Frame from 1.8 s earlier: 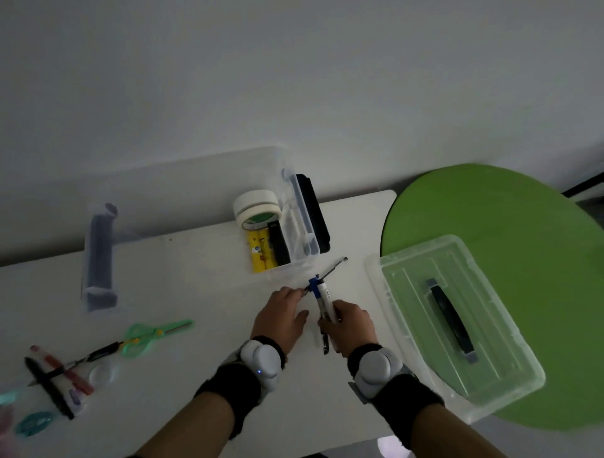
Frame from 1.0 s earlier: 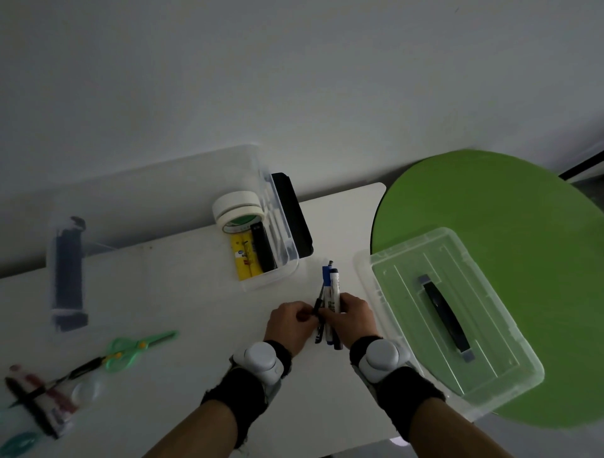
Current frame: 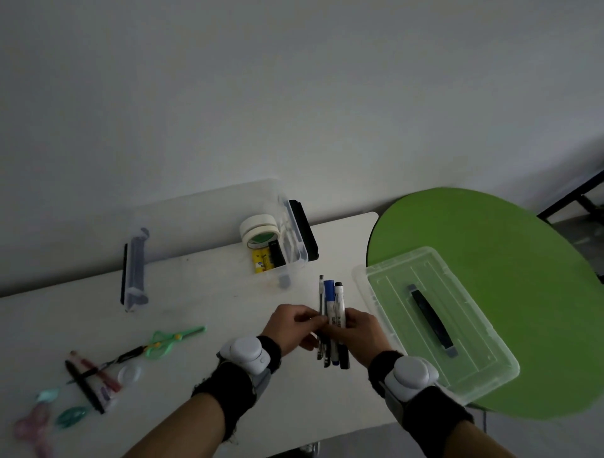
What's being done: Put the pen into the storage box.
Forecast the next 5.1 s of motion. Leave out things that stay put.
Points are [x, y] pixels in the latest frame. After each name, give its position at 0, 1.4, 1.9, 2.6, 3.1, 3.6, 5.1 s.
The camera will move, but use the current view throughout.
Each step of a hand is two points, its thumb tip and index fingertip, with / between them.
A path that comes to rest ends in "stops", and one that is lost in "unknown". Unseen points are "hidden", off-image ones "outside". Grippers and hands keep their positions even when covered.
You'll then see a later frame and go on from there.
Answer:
bunch of markers and gel pens: [332, 321] [204, 230] [213, 253] [224, 263] [226, 267] [238, 264] [234, 264]
left hand: [325, 317]/[325, 320] [194, 230]/[197, 231] [207, 254]/[209, 254] [223, 267]/[223, 271] [219, 263]/[212, 267] [227, 262]/[223, 262] [222, 260]/[214, 261]
right hand: [321, 326]/[327, 323] [204, 228]/[201, 231] [212, 251]/[212, 257] [229, 267]/[228, 264] [235, 265]/[240, 261] [239, 262]/[246, 262] [233, 263]/[235, 262]

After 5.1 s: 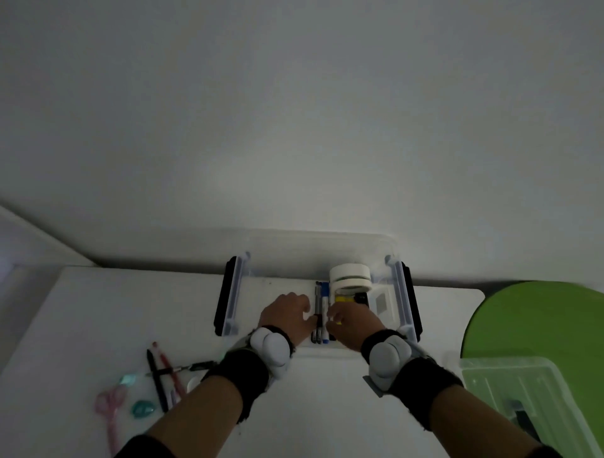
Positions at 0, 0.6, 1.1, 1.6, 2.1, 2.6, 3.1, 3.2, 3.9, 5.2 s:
left hand: [318, 314]/[307, 309] [235, 343]/[232, 343] [123, 391]/[129, 375] [145, 378]/[156, 361] [170, 360]/[177, 356] [160, 336]/[176, 333] [161, 346]/[177, 346] [161, 347]/[177, 346] [161, 347]/[173, 347] [155, 355]/[164, 356]
right hand: [328, 320]/[328, 316] [249, 349]/[249, 353] [174, 388]/[168, 379] [183, 379]/[179, 364] [192, 363]/[191, 360] [175, 357]/[180, 352] [174, 367]/[182, 367] [175, 369]/[182, 367] [177, 371]/[182, 367] [162, 382]/[172, 379]

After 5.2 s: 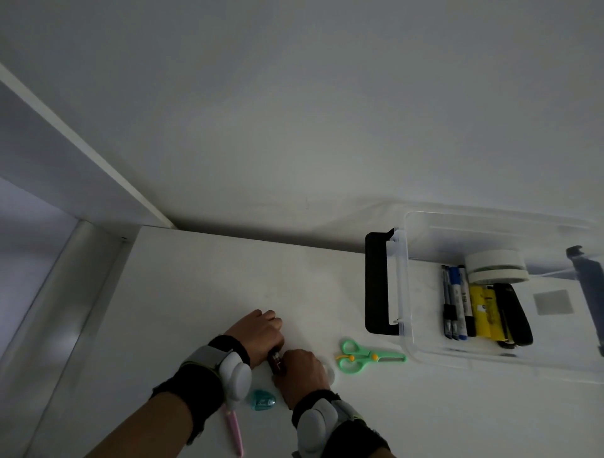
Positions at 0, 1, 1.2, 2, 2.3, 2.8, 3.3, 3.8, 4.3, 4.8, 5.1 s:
bunch of red and black pens: [276, 360] [286, 359] [290, 354] [346, 309] [441, 276] [489, 290] [451, 295] [442, 300] [437, 299] [443, 299] [436, 300]
left hand: [268, 338]/[274, 339] [275, 339]/[290, 326] [284, 336]/[276, 287] [357, 301]/[356, 291] [455, 268]/[450, 260] [495, 283]/[485, 278] [456, 290]/[446, 286] [443, 293]/[438, 295] [440, 294]/[429, 296] [432, 291]/[437, 294] [443, 284]/[432, 282]
right hand: [279, 370]/[285, 364] [286, 365]/[293, 362] [284, 363]/[292, 365] [342, 311]/[338, 318] [445, 284]/[428, 287] [495, 297]/[493, 288] [465, 301]/[456, 292] [447, 293]/[447, 293] [450, 296]/[446, 302] [455, 297]/[452, 299] [463, 291]/[459, 303]

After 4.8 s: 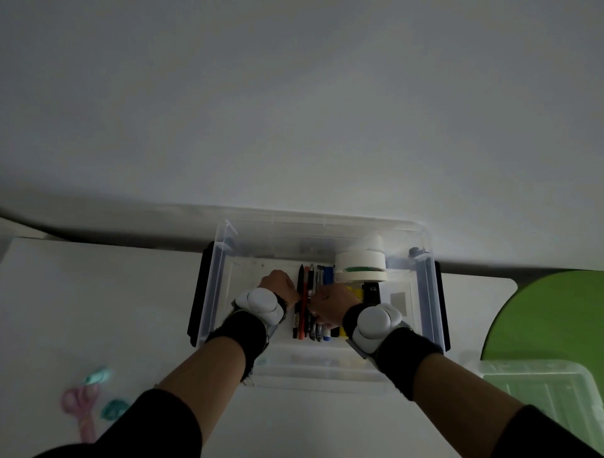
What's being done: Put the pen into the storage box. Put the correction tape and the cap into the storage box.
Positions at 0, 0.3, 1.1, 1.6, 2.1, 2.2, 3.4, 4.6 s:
teal correction tape: [115, 410] [115, 410] [115, 410] [115, 410] [115, 410] [114, 411] [118, 395] [242, 266]
small white and blue eraser: [155, 398] [155, 398] [155, 398] [155, 398] [155, 398] [155, 394] [135, 391] [259, 264]
left hand: [295, 294]/[294, 298] [295, 289]/[291, 287] [151, 321]/[152, 293] [14, 394]/[23, 365] [72, 429]/[79, 408] [85, 430]/[95, 402] [95, 411]/[102, 390] [230, 277]/[238, 254]
right hand: [311, 300]/[309, 303] [310, 296]/[310, 308] [202, 315]/[207, 291] [85, 382]/[91, 360] [138, 409]/[136, 387] [140, 412]/[140, 385] [121, 406]/[118, 382] [249, 272]/[253, 247]

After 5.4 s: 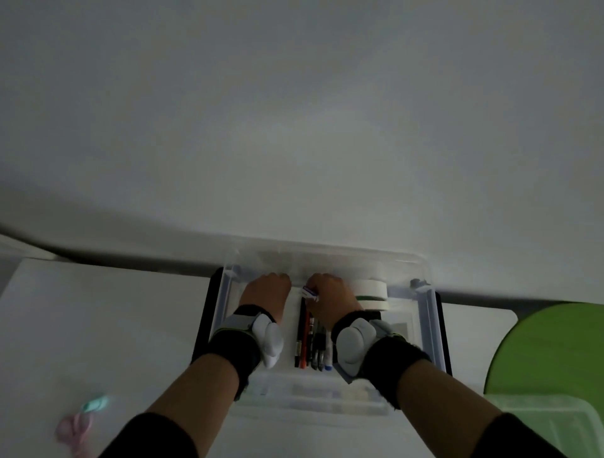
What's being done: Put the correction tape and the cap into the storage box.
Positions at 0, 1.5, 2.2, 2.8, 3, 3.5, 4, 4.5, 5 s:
small white and blue eraser: [310, 293] [281, 307] [265, 315] [265, 312] [260, 319] stops
left hand: [272, 293]/[278, 282] [236, 292]/[252, 271] [230, 286]/[238, 257] [232, 285]/[238, 256] [222, 295]/[223, 261] [114, 356]/[124, 328] [71, 394]/[86, 364] [85, 416]/[101, 386] [83, 408]/[94, 395]
right hand: [312, 298]/[310, 290] [273, 312]/[286, 306] [254, 318]/[272, 317] [257, 311]/[274, 312] [257, 314]/[267, 318] [221, 313]/[224, 320] [122, 382]/[126, 371] [157, 428]/[167, 394] [157, 430]/[169, 393]

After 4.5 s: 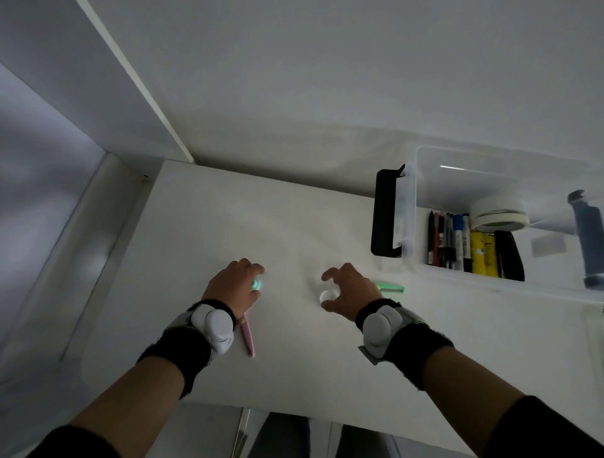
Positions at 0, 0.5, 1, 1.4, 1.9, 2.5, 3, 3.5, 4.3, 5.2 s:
translucent white round cap: [328, 297] [324, 294] [336, 240] [422, 189] [432, 215] [405, 242] [399, 247] [405, 245] [405, 245] hidden
small mint green bottle: [256, 284] [259, 280] [292, 223] [353, 193] [394, 184] [400, 181] [401, 182] [406, 180] [458, 190] [401, 253]
left hand: [257, 287]/[263, 268] [256, 280]/[260, 273] [294, 232]/[298, 218] [356, 200]/[355, 189] [400, 188]/[396, 178] [406, 187]/[404, 174] [406, 188]/[406, 174] [412, 186]/[412, 173] [464, 196]/[454, 182] [418, 195]/[414, 165]
right hand: [323, 302]/[322, 279] [320, 305]/[322, 280] [324, 254]/[330, 221] [409, 203]/[418, 176] [425, 226]/[425, 203] [403, 254]/[399, 232] [401, 256]/[395, 235] [408, 237]/[408, 230] [462, 201]/[458, 184] [412, 255]/[398, 245]

